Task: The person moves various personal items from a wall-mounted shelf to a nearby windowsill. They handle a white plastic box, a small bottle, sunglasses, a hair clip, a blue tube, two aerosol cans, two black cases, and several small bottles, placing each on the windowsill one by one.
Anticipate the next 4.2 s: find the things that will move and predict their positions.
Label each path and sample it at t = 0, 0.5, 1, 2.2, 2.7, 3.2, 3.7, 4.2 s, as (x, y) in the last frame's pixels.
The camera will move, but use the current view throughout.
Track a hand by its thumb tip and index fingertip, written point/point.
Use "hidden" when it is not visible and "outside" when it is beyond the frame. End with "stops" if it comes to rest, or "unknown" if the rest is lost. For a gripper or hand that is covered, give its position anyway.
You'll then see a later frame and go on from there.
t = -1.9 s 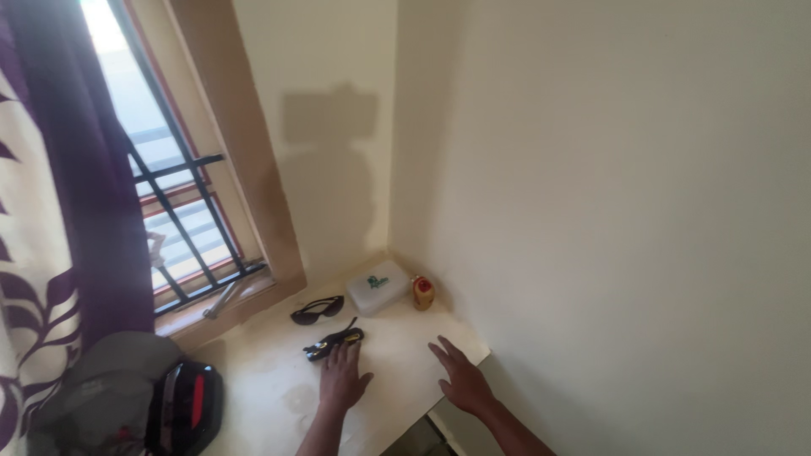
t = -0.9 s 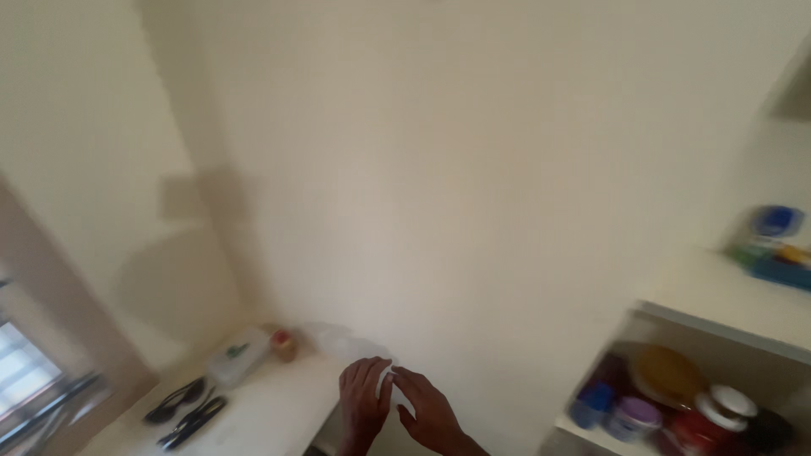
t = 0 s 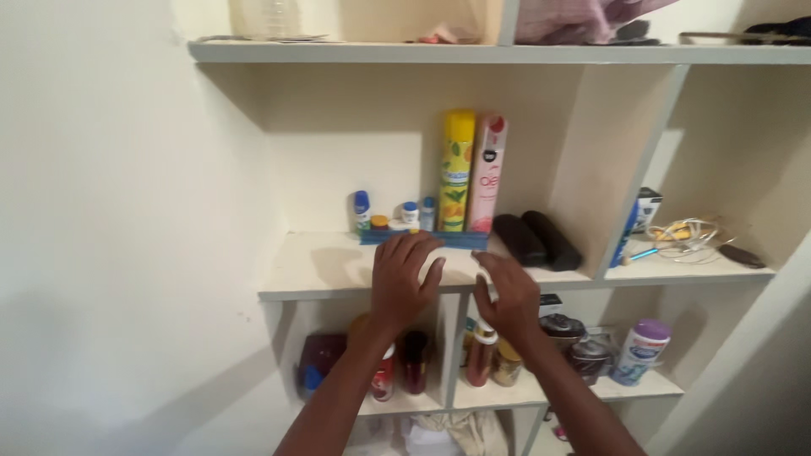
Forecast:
blue tube with yellow and red bands: (424, 238) (424, 238) (422, 240) (426, 240) (430, 237) (298, 283) (101, 432) (57, 444)
left hand: (440, 260)/(438, 242) (414, 240)/(418, 210) (422, 254)/(420, 224) (428, 250)/(425, 229) (417, 238)/(420, 225) (271, 296)/(253, 290) outside/(65, 427) outside
right hand: (480, 276)/(477, 254) (472, 233)/(467, 208) (465, 248)/(466, 224) (470, 243)/(471, 225) (475, 232)/(470, 220) (336, 282)/(320, 268) (134, 438)/(130, 413) (89, 454)/(89, 431)

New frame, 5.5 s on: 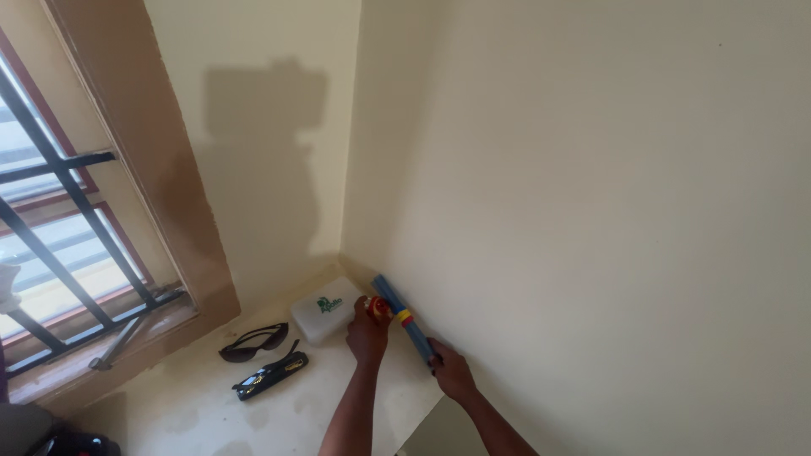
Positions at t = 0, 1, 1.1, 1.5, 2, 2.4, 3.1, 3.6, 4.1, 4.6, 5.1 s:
blue tube with yellow and red bands: (405, 318) (394, 317) (393, 316) (400, 337) stops
small amber bottle with red cap: (378, 310) (377, 317) (376, 317) (378, 344) stops
left hand: (391, 314)/(364, 294) (383, 325)/(372, 293) (378, 330)/(369, 295) (395, 340)/(390, 305) (568, 422)/(561, 380) outside unknown
right hand: (429, 355)/(424, 336) (412, 353)/(417, 327) (412, 355)/(419, 325) (430, 376)/(434, 339) outside/(551, 419) outside unknown

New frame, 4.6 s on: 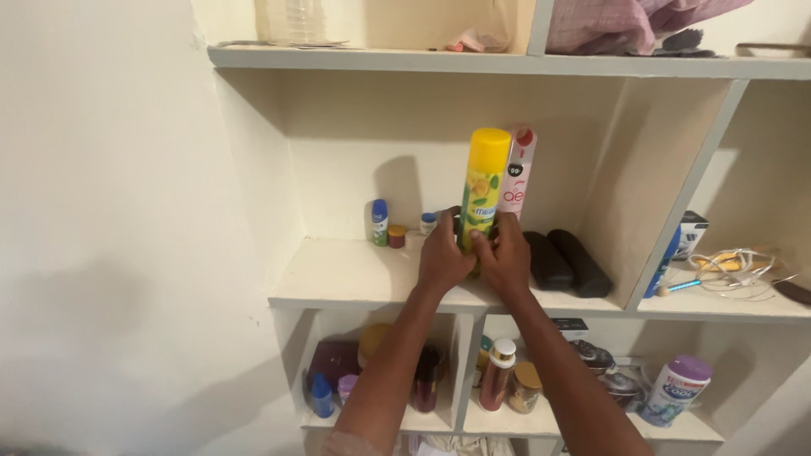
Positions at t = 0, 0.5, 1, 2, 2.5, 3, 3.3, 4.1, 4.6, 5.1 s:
yellow aerosol can: (483, 196) (477, 204) (443, 212) (50, 354) outside outside outside outside outside outside
left hand: (479, 235)/(459, 210) (477, 251)/(455, 217) (455, 260)/(425, 225) (80, 410)/(34, 379) outside outside outside outside outside outside
right hand: (474, 232)/(488, 217) (467, 237)/(485, 220) (436, 256)/(451, 231) (35, 386)/(54, 342) outside outside outside outside outside outside

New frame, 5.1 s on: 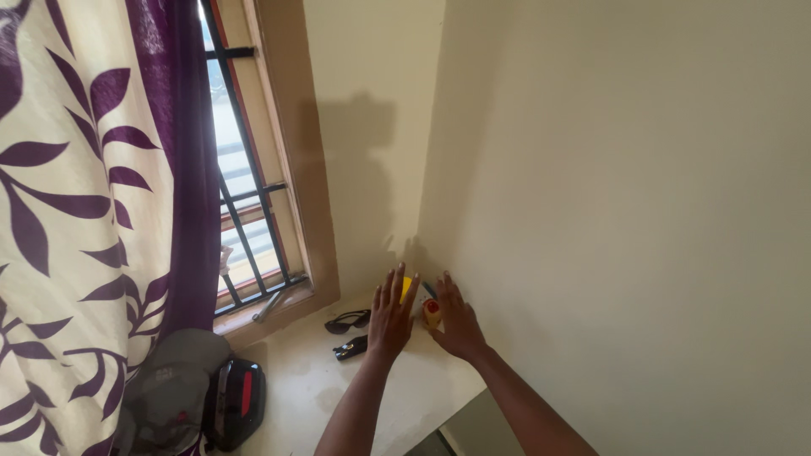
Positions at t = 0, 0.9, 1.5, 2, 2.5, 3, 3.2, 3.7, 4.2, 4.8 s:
left hand: (406, 312)/(416, 273) outside outside outside unknown
right hand: (432, 331)/(439, 278) outside/(795, 426) outside unknown

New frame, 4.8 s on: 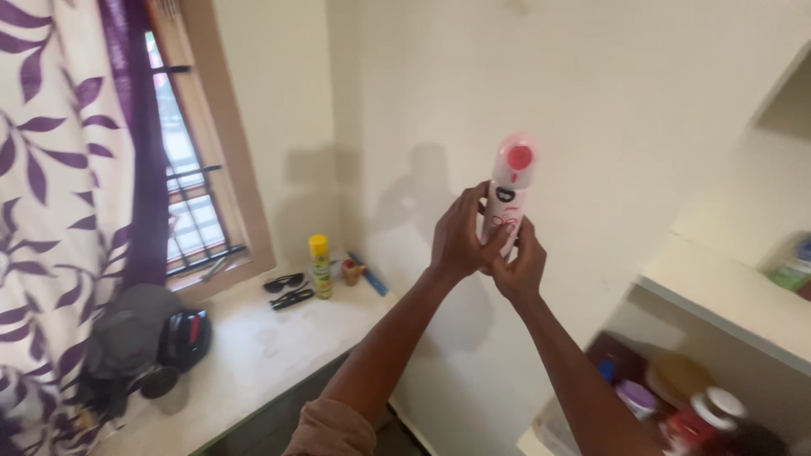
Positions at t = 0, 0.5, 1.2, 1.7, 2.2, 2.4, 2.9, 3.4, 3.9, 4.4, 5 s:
pink aerosol can: (508, 198) (378, 229) (356, 259) (341, 259) (338, 257) (339, 253) (332, 265) stops
left hand: (510, 228)/(491, 187) (383, 256)/(366, 232) (360, 266)/(348, 247) (334, 259)/(340, 241) (330, 263)/(338, 245) (333, 275)/(337, 250) (344, 265)/(354, 248) (488, 237)/(494, 225) outside outside outside
right hand: (498, 240)/(510, 215) (383, 239)/(397, 207) (356, 262)/(365, 240) (342, 261)/(349, 241) (339, 261)/(344, 242) (338, 264)/(342, 242) (363, 275)/(372, 242) (465, 272)/(474, 264) (747, 380)/(764, 371) outside outside

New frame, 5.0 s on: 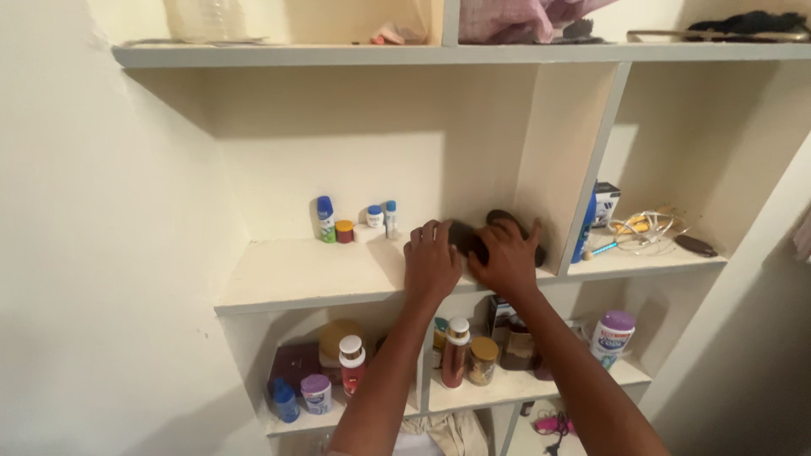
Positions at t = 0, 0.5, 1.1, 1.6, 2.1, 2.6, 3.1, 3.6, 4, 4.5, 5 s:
black glasses case: (469, 241) (463, 252) (451, 256) (369, 292) (100, 429) outside outside outside outside outside outside
left hand: (453, 249)/(447, 222) (450, 271)/(430, 221) (438, 273)/(436, 237) (359, 307)/(353, 265) (116, 440)/(110, 392) outside outside outside outside outside outside
right hand: (476, 255)/(481, 234) (476, 268)/(478, 229) (470, 269)/(474, 229) (408, 298)/(406, 257) (197, 404)/(171, 365) outside outside outside outside outside outside

